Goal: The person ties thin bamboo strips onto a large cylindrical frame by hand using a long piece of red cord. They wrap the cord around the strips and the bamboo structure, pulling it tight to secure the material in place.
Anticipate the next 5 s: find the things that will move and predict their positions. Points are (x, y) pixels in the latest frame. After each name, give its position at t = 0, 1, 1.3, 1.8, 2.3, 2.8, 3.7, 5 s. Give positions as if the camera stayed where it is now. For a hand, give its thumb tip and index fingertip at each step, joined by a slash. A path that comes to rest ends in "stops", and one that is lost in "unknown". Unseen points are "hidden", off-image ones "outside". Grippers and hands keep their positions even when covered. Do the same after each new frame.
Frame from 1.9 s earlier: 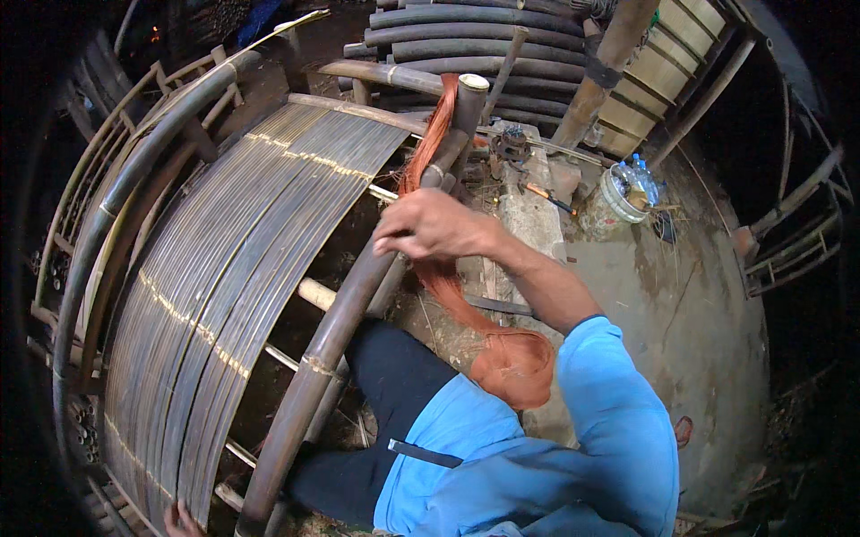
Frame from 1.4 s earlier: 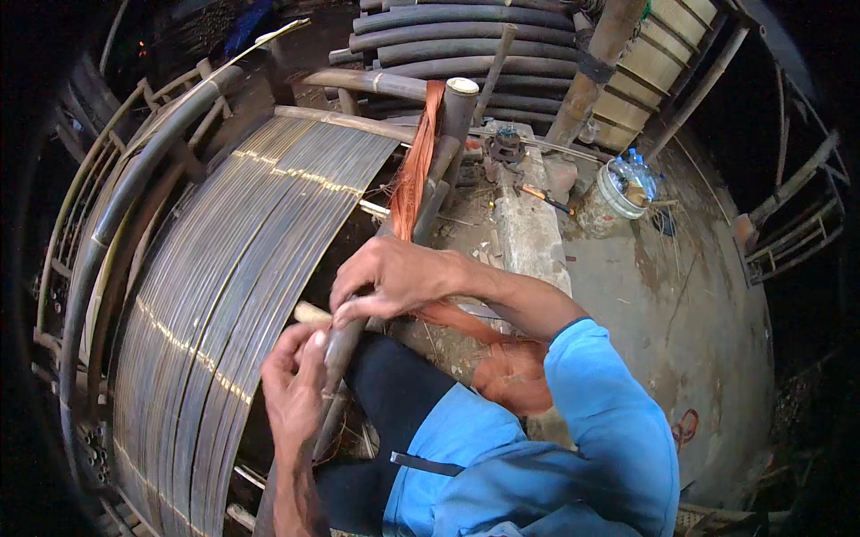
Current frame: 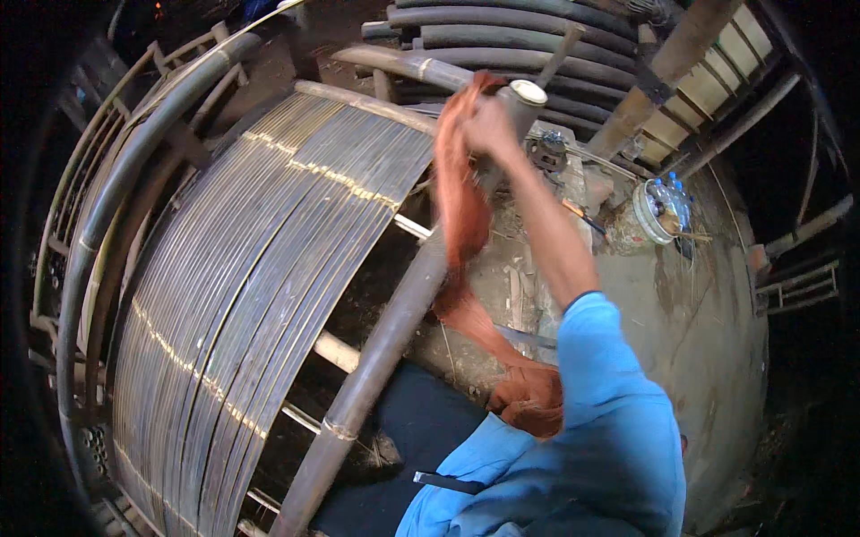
bundle of red-orange cord: (461, 201) (499, 291) stops
long thin strand of red cord: hidden (415, 361) (384, 438) (396, 479) (371, 465) (387, 467) (390, 472) (378, 473)
left hand: outside outside outside outside (353, 456)/(362, 444) (372, 465)/(378, 459) (391, 472)/(397, 468) (369, 472)/(371, 468)
right hand: (455, 103)/(468, 105) (453, 320)/(454, 334) (477, 235)/(486, 259) (412, 343)/(392, 358) (388, 466)/(375, 462) (383, 453)/(378, 443) (384, 466)/(387, 460) (375, 466)/(376, 457)

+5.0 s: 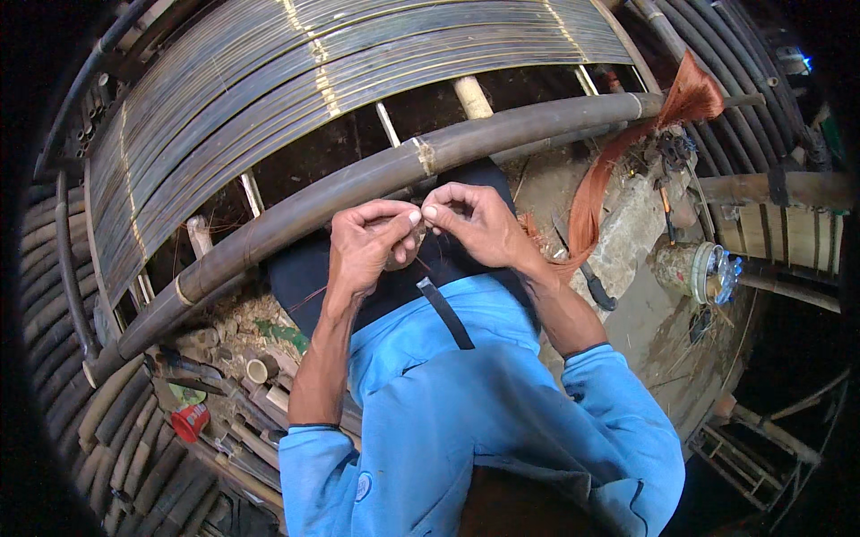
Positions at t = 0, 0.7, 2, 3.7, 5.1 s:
long thin strand of red cord: (421, 226) (410, 214) (401, 225) (397, 148) (385, 187)
left hand: (415, 215)/(417, 216) (404, 210)/(406, 203) (398, 217)/(403, 214) (361, 157)/(366, 162) (379, 185)/(387, 183)
right hand: (429, 212)/(430, 209) (420, 218)/(422, 214) (414, 221)/(413, 212) (436, 109)/(426, 132) (396, 195)/(394, 180)

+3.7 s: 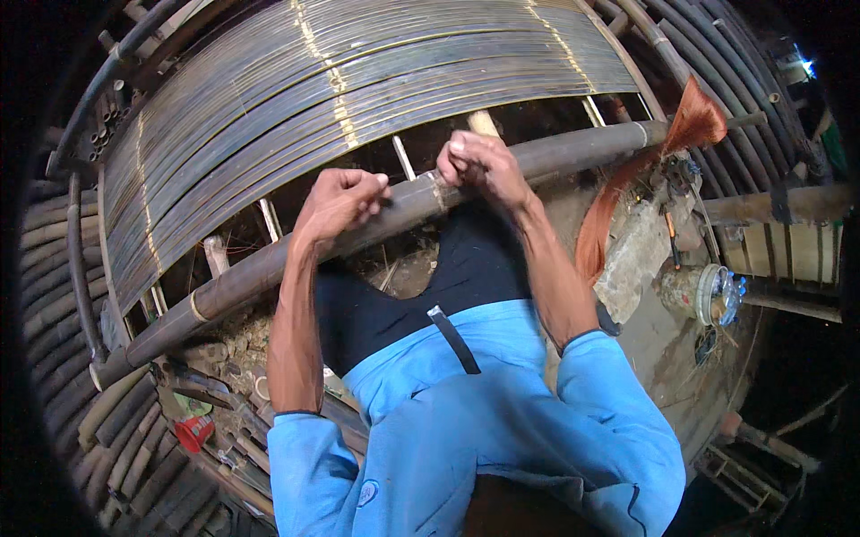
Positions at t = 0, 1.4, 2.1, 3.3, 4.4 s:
long thin strand of red cord: (414, 181) (403, 219) (409, 219) (399, 202) (401, 195)
left hand: (379, 187)/(384, 192) (397, 217)/(405, 214) (403, 222)/(401, 217) (394, 198)/(399, 200) (394, 206)/(392, 196)
right hand: (453, 145)/(443, 167) (414, 228)/(412, 213) (421, 216)/(416, 219) (412, 208)/(410, 193) (417, 194)/(416, 194)

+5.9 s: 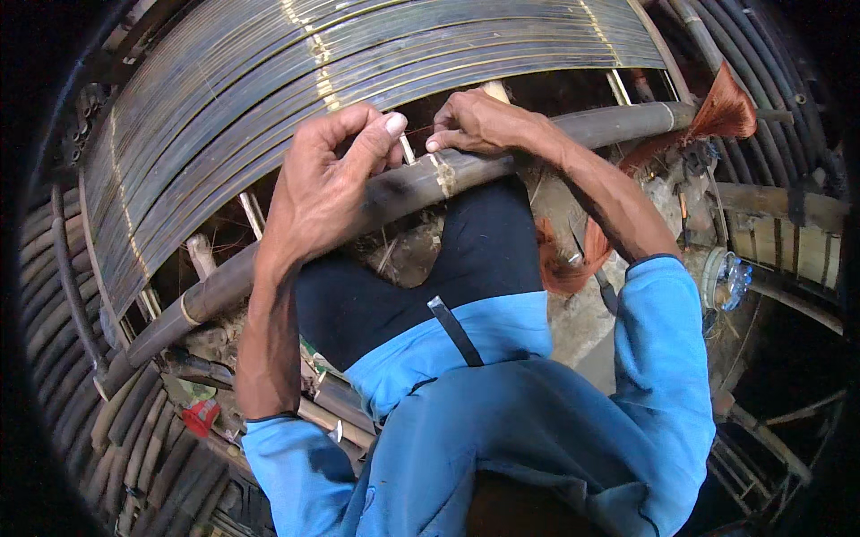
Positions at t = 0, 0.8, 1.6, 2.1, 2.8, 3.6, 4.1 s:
long thin strand of red cord: (417, 134) (402, 140) (410, 209) (363, 288) (400, 195) stops
left hand: (400, 123)/(392, 161) (374, 121)/(375, 153) (287, 213)/(323, 267) (278, 369)/(281, 365) (293, 271)/(284, 241) (346, 264)/(357, 228) (313, 251)/(318, 235)
right hand: (429, 151)/(452, 140) (419, 155)/(435, 150) (420, 220)/(441, 209) (403, 312)/(422, 287) (692, 139)/(700, 147) (708, 137)/(705, 137) (711, 146)/(706, 144)

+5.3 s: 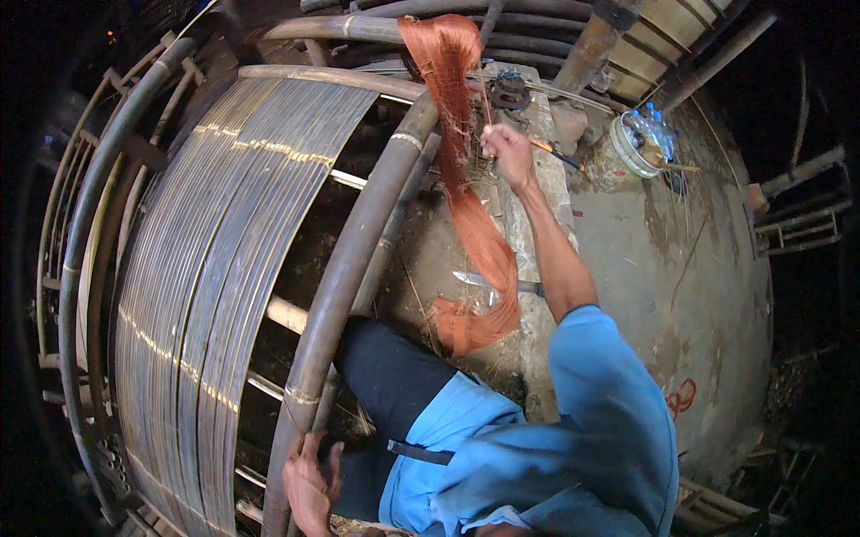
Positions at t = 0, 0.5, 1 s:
bundle of red-orange cord: (460, 188) (433, 151) (408, 197)
second thin strand of red cord: (486, 107) (418, 200) (344, 227)
left hand: (332, 452)/(319, 440) (454, 215)/(451, 204) (258, 182)/(284, 166)
right hand: (485, 129)/(480, 135) (407, 128)/(378, 131) (385, 237)/(378, 202)

